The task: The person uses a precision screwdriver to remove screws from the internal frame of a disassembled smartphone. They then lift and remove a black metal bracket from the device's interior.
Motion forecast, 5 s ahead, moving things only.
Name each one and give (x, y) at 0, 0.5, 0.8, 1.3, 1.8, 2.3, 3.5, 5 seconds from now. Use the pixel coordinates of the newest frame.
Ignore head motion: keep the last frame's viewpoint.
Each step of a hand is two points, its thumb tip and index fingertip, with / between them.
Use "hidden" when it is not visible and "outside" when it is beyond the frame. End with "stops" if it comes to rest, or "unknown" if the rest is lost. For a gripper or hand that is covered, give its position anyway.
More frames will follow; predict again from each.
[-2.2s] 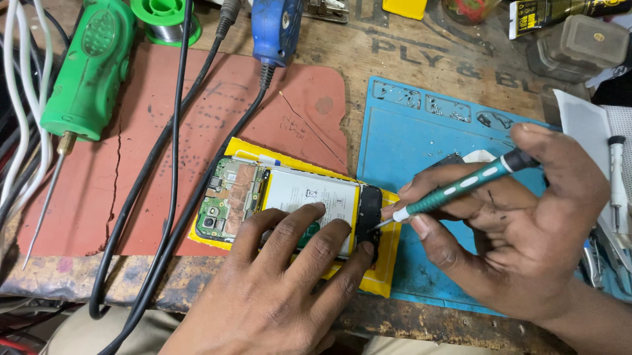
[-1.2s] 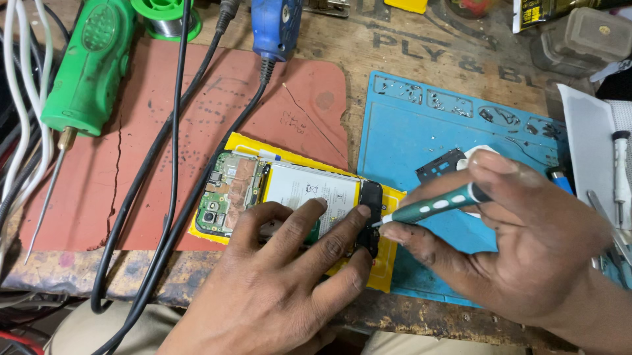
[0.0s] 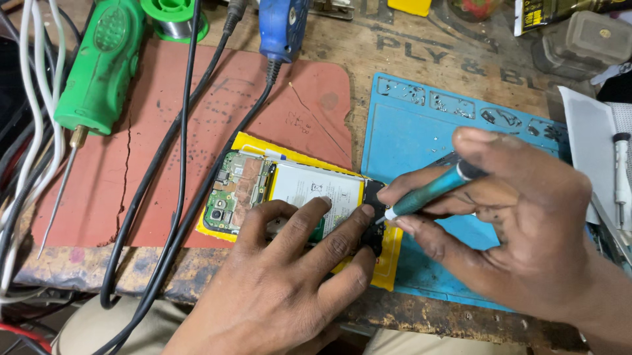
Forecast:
green precision screwdriver: (431, 191) (531, 91) (519, 94) (483, 108) (433, 124) (435, 125) (425, 139) (416, 134)
left hand: (340, 302)/(359, 256) (342, 318)/(358, 259) (343, 319)/(358, 259) (346, 308)/(360, 257) (346, 308)/(359, 254) (348, 310)/(358, 251) (344, 300)/(363, 255) (344, 291)/(360, 256)
right hand: (424, 209)/(452, 133) (514, 123)/(591, 40) (493, 123)/(567, 45) (476, 130)/(537, 42) (423, 143)/(473, 69) (420, 145)/(485, 60) (403, 167)/(488, 82) (404, 181)/(462, 84)

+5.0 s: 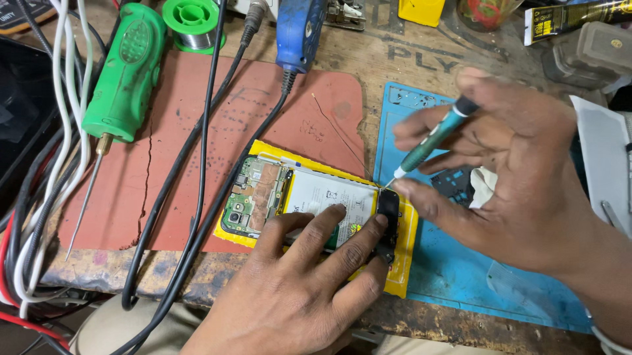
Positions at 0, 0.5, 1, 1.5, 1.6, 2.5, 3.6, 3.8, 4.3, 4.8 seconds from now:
green precision screwdriver: (430, 143) (432, 143) (433, 142) (415, 212) (404, 234) (452, 250) (431, 144) (387, 195) (378, 219) (369, 220)
disassembled smartphone: (309, 208) (310, 208) (309, 209) (310, 210) (311, 207) (363, 217) (367, 223) stops
yellow padded packet: (317, 218) (317, 218) (317, 218) (317, 219) (318, 217) (366, 225) (363, 230) stops
left hand: (355, 297)/(371, 262) (352, 299)/(369, 262) (354, 305)/(369, 263) (299, 284)/(238, 155) (289, 270)/(235, 147) (338, 266)/(272, 172) (323, 270)/(290, 183) (323, 271)/(288, 186) (325, 278)/(304, 196) (328, 340)/(308, 233)
right hand: (416, 188)/(477, 95) (415, 177)/(476, 92) (410, 173)/(476, 89) (384, 288)/(408, 124) (377, 294)/(397, 153) (422, 288)/(445, 164) (422, 194)/(494, 72) (386, 226)/(432, 134) (377, 238)/(396, 159) (373, 256)/(380, 178)

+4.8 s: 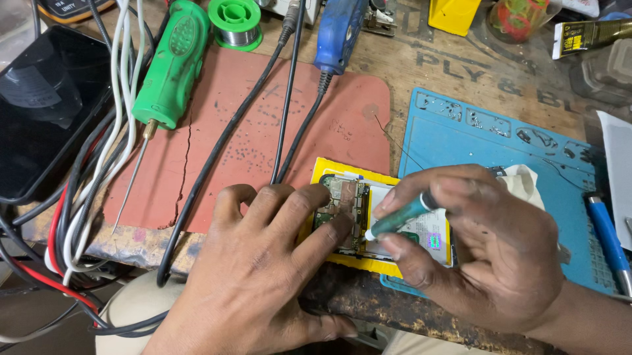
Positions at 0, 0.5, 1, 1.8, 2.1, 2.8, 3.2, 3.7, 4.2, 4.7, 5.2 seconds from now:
green precision screwdriver: (397, 218) (391, 221) (392, 211) (407, 207) (411, 211) (400, 215) (428, 195) (377, 229) (349, 235) (429, 200) (432, 206)
disassembled smartphone: (389, 221) (391, 222) (391, 221) (391, 221) (391, 221) (390, 222) (390, 222) (389, 220) (382, 191) (392, 224) (389, 222)
left hand: (345, 334)/(331, 229) (315, 315)/(330, 240) (316, 316)/(329, 240) (315, 316)/(329, 237) (315, 316)/(328, 239) (316, 317)/(327, 238) (317, 320)/(327, 238) (318, 318)/(316, 234) (321, 321)/(310, 250) (318, 319)/(324, 231) (322, 320)/(321, 233)
right hand: (396, 255)/(416, 177) (384, 252)/(417, 185) (389, 246)/(409, 170) (397, 239)/(436, 156) (399, 238)/(427, 156) (382, 244)/(428, 147) (417, 229)/(474, 139) (372, 268)/(372, 156) (356, 267)/(324, 155) (411, 219)/(382, 185) (425, 230)/(475, 138)

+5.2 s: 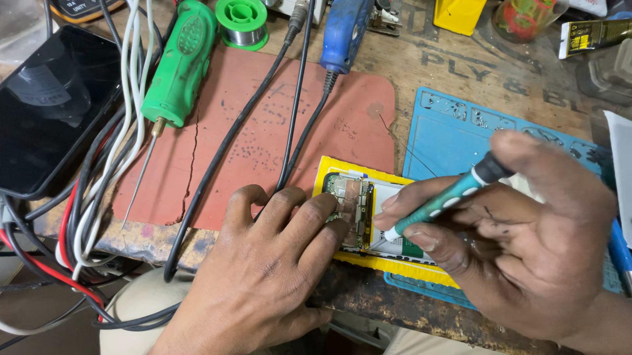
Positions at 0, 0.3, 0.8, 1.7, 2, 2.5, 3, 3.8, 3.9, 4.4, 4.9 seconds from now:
green precision screwdriver: (436, 204) (417, 209) (417, 215) (397, 217) (398, 214) (484, 108) (446, 102) (441, 113) (417, 124) (377, 150) (359, 170)
left hand: (325, 318)/(325, 231) (327, 316)/(326, 231) (325, 314)/(324, 233) (324, 317)/(323, 232) (325, 317)/(326, 228) (325, 315)/(329, 228) (325, 317)/(328, 229) (323, 318)/(335, 236) (320, 315)/(334, 234) (321, 306)/(334, 239) (323, 313)/(329, 241)
right hand: (429, 229)/(480, 137) (411, 232)/(440, 154) (410, 240)/(433, 166) (392, 258)/(419, 165) (389, 245)/(430, 158) (462, 144)/(585, 32) (436, 142)/(435, 121) (417, 153)/(533, 30) (395, 170)/(481, 48) (367, 191)/(420, 84) (344, 201)/(383, 125)

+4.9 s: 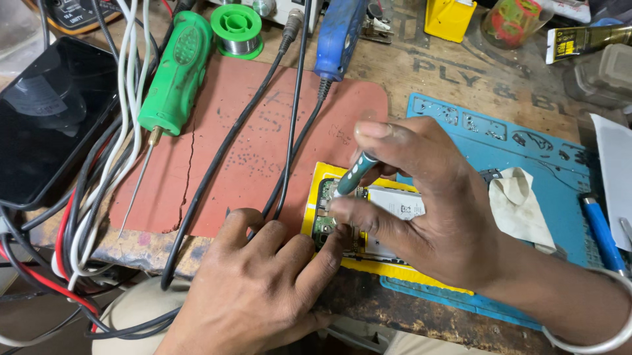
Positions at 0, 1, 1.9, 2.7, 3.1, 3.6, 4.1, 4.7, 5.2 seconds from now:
green precision screwdriver: (353, 176) (345, 168) (345, 164) (348, 156) (357, 149) (471, 85) (495, 72) (371, 169) (352, 176)
left hand: (320, 317)/(326, 245) (317, 317)/(322, 240) (320, 321)/(323, 240) (320, 318)/(323, 240) (320, 317)/(321, 243) (321, 320)/(331, 228) (319, 322)/(328, 231) (318, 316)/(329, 239) (320, 317)/(326, 240)
right hand: (340, 206)/(375, 132) (344, 203)/(368, 128) (336, 212)/(364, 124) (341, 190)/(363, 105) (352, 187)/(386, 86) (467, 110)/(466, 64) (491, 86)/(494, 66) (384, 192)/(423, 106) (353, 206)/(394, 119)

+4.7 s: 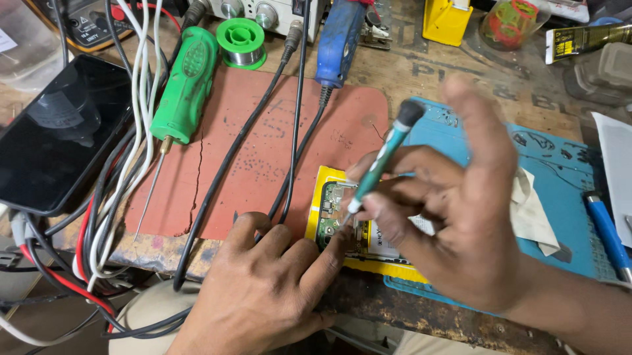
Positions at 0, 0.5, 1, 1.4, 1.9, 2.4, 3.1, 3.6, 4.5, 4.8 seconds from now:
green precision screwdriver: (373, 173) (354, 180) (339, 187) (338, 181) (333, 190) (335, 176) (336, 184) (347, 170) (493, 77) (492, 110)
left hand: (326, 317)/(334, 241) (328, 318)/(332, 243) (329, 319)/(333, 242) (328, 321)/(332, 242) (323, 316)/(322, 246) (323, 316)/(323, 250) (326, 320)/(336, 245) (328, 319)/(336, 238) (327, 321)/(341, 229) (329, 322)/(342, 228)
right hand: (386, 194)/(421, 110) (357, 208)/(393, 125) (351, 214)/(359, 155) (340, 209)/(365, 146) (335, 217)/(359, 155) (336, 211)/(352, 138) (326, 226)/(349, 144) (343, 206)/(363, 107) (488, 95)/(492, 66) (456, 137)/(470, 105)

